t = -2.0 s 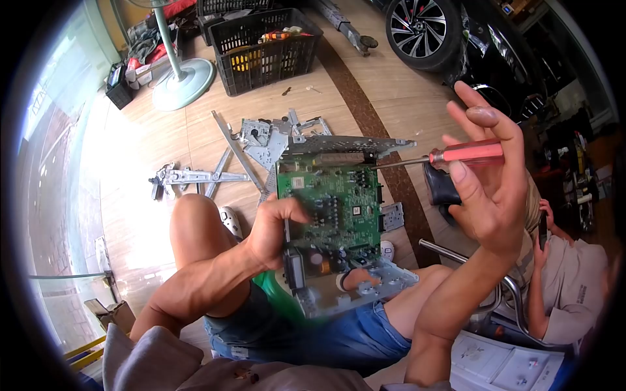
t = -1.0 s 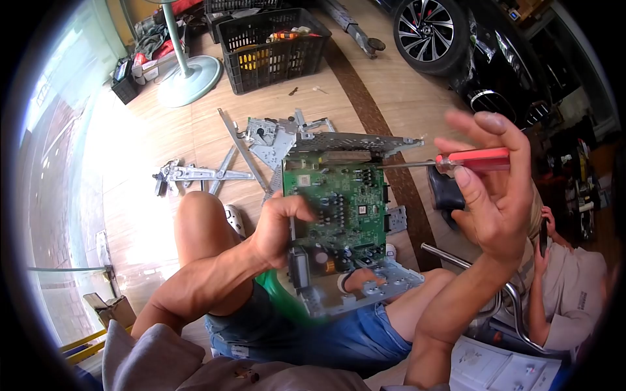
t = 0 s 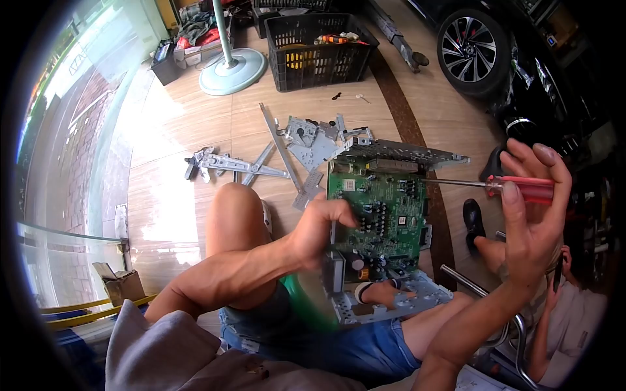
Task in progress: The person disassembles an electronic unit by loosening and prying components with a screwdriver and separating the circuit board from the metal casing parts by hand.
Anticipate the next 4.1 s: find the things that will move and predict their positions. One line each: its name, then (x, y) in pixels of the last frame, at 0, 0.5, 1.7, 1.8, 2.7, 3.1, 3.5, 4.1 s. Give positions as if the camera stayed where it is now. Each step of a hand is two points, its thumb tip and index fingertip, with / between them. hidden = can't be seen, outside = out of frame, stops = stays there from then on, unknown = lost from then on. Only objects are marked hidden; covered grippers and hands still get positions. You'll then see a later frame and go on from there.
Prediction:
green circuit board in metal casing: (379, 225) (378, 226) (372, 222) (373, 226) (374, 227) (372, 218) (372, 224) (368, 215)
left hand: (352, 220)/(382, 206) (350, 225)/(381, 197) (343, 220)/(377, 196) (344, 222)/(377, 199) (352, 223)/(379, 194) (349, 215)/(375, 189) (350, 219)/(379, 195) (346, 213)/(374, 186)
right hand: (510, 184)/(541, 145) (507, 194)/(534, 160) (500, 193)/(524, 166) (499, 186)/(523, 158) (495, 175)/(526, 145) (497, 189)/(528, 153) (491, 178)/(522, 148) (492, 186)/(523, 172)

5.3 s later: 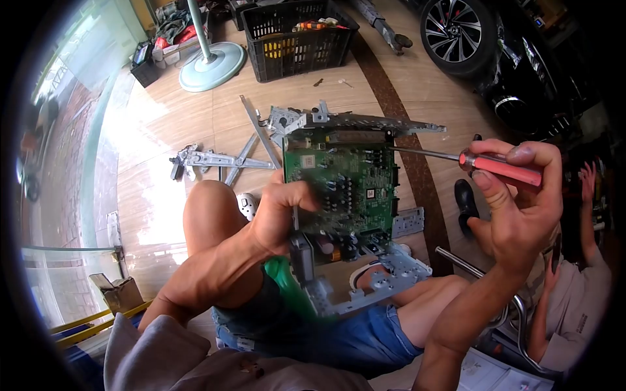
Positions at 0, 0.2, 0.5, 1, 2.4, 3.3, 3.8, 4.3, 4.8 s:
green circuit board in metal casing: (344, 203) (345, 205) (345, 204) (339, 174) (314, 156) (339, 193) (337, 195) (185, 156) (166, 148)
red-handled screwdriver: (469, 160) (469, 163) (470, 162) (516, 166) (495, 194) (422, 190) (419, 185) (400, 168) (336, 181)
left hand: (317, 204)/(349, 171) (321, 205)/(352, 171) (321, 206)/(353, 174) (301, 173)/(342, 151) (248, 168)/(297, 131) (276, 144)/(308, 146) (275, 156)/(315, 148) (210, 135)/(239, 135) (207, 114)/(225, 112)
right hand: (479, 167)/(513, 153) (479, 170)/(513, 158) (481, 170)/(515, 155) (532, 199)/(559, 168) (514, 175)/(531, 130) (402, 177)/(387, 175) (387, 177)/(383, 176) (379, 123)/(380, 135) (330, 153)/(329, 155)

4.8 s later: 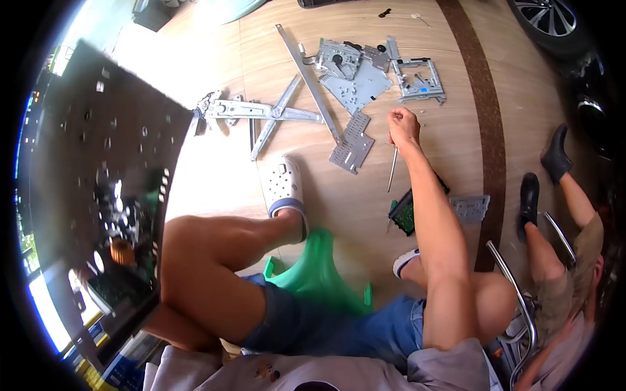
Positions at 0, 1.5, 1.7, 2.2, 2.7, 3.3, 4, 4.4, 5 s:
green circuit board in metal casing: (108, 210) (164, 140) (165, 134) (187, 167) (158, 182) (172, 178) (191, 162) (191, 163) (222, 192)
red-handled screwdriver: (396, 152) hidden hidden (394, 98) (392, 136) (380, 118) hidden hidden (491, 101)
left hand: (159, 116)/(195, 98) (198, 125)/(213, 108) (194, 129)/(208, 111) (133, 192)/(145, 146) (102, 286)/(107, 217) (157, 166)/(166, 151) (170, 143)/(186, 136) (127, 180)/(156, 163) (146, 196)/(155, 175)
right hand: (391, 113)/(390, 114) (354, 82)/(356, 82) (354, 83)/(356, 83) (389, 60)/(387, 65) (380, 103)/(381, 106) (363, 80)/(365, 78) (355, 86)/(358, 85) (358, 81)/(362, 81) (451, 30)/(451, 38)

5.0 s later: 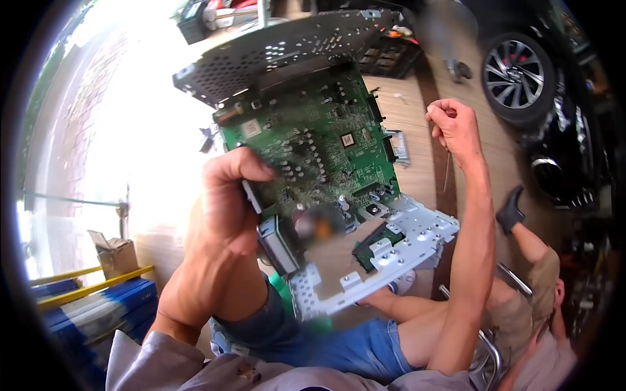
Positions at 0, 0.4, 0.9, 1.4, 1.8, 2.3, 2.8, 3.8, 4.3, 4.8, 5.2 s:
green circuit board in metal casing: (313, 166) (323, 171) (323, 170) (329, 167) (330, 174) (327, 178) (347, 179) (385, 240) (368, 271) (361, 353) (358, 351)
red-handled screwdriver: (449, 152) (476, 244) (463, 259) (447, 246) (443, 251) (419, 232) (472, 224) (488, 271) (514, 278) outside hidden
small screw: hidden (452, 207) (450, 216) (417, 221) (396, 247) (383, 233) hidden hidden hidden hidden hidden
left hand: (241, 154)/(257, 142) (276, 130)/(295, 121) (277, 130)/(297, 125) (280, 131)/(299, 130) (274, 131)/(292, 131) (270, 138)/(285, 139) (302, 173)/(325, 177) (361, 208)/(367, 217) (357, 241)/(360, 249) (310, 347)/(339, 333) (295, 368)/(335, 342)
right hand: (431, 111)/(430, 115) (484, 216)/(480, 211) (461, 220)/(456, 217) (423, 225)/(420, 221) (403, 252)/(402, 247) (387, 237)/(389, 237) (449, 218)/(445, 217) (504, 231)/(500, 224) (544, 234)/(540, 228) unknown

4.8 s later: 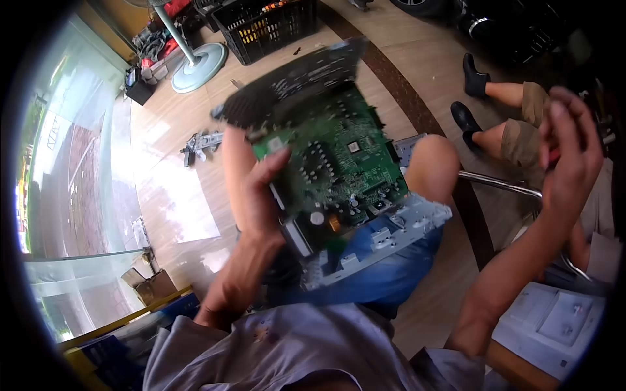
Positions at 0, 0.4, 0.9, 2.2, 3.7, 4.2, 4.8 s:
green circuit board in metal casing: (333, 168) (311, 143) (330, 135) (336, 205) (325, 206) stops
red-handled screwdriver: (555, 156) hidden hidden hidden (367, 176) (440, 172) (422, 176)
small screw: hidden hidden hidden hidden (319, 175) (332, 175) (329, 175)
left hand: (273, 159)/(298, 150) (260, 168)/(286, 140) (304, 160)/(312, 137) (290, 303)/(304, 296) (313, 180)/(328, 186) (312, 171)/(324, 179) (306, 165)/(323, 176)
right hand: (553, 106)/(547, 91) (479, 180)/(476, 169) (438, 166)/(433, 167) (371, 177)/(379, 166) (318, 174)/(320, 145) (497, 112)/(475, 89) (561, 167)/(511, 121)

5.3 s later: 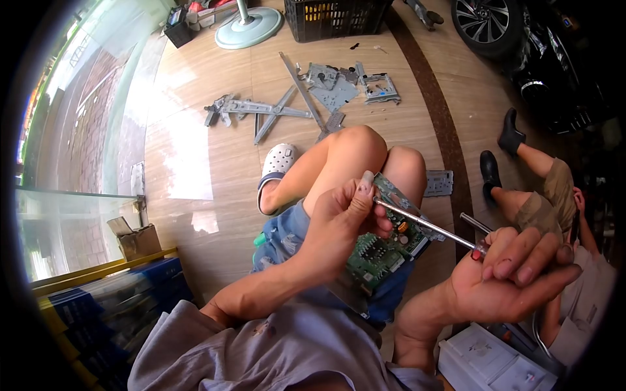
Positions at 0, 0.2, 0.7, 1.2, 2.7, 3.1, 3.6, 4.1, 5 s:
green circuit board in metal casing: (381, 246) (381, 246) (381, 246) (381, 246) (366, 244) (377, 254) (376, 261) (361, 263) (349, 253)
red-handled screwdriver: (478, 251) (478, 249) (453, 242) (470, 236) (477, 233) (494, 258) (496, 276) (485, 272) (412, 210)
small screw: (375, 199) (375, 199) (347, 185) (362, 185) (388, 200) (411, 220) (405, 246) (394, 249) (335, 209)
left hand: (360, 183)/(371, 201) (366, 182)/(380, 202) (361, 191)/(370, 190) (363, 198)/(369, 192) (351, 185)/(361, 167) (382, 193)/(394, 173) (364, 217)/(380, 196) (362, 216)/(367, 205) (349, 218)/(357, 214)
right hand: (569, 286)/(562, 244) (566, 286)/(559, 240) (505, 256)/(532, 216) (519, 252)/(544, 215) (528, 238)/(544, 214) (539, 267)/(553, 244) (537, 288)/(549, 259) (532, 279)/(538, 250) (450, 195)/(454, 172)

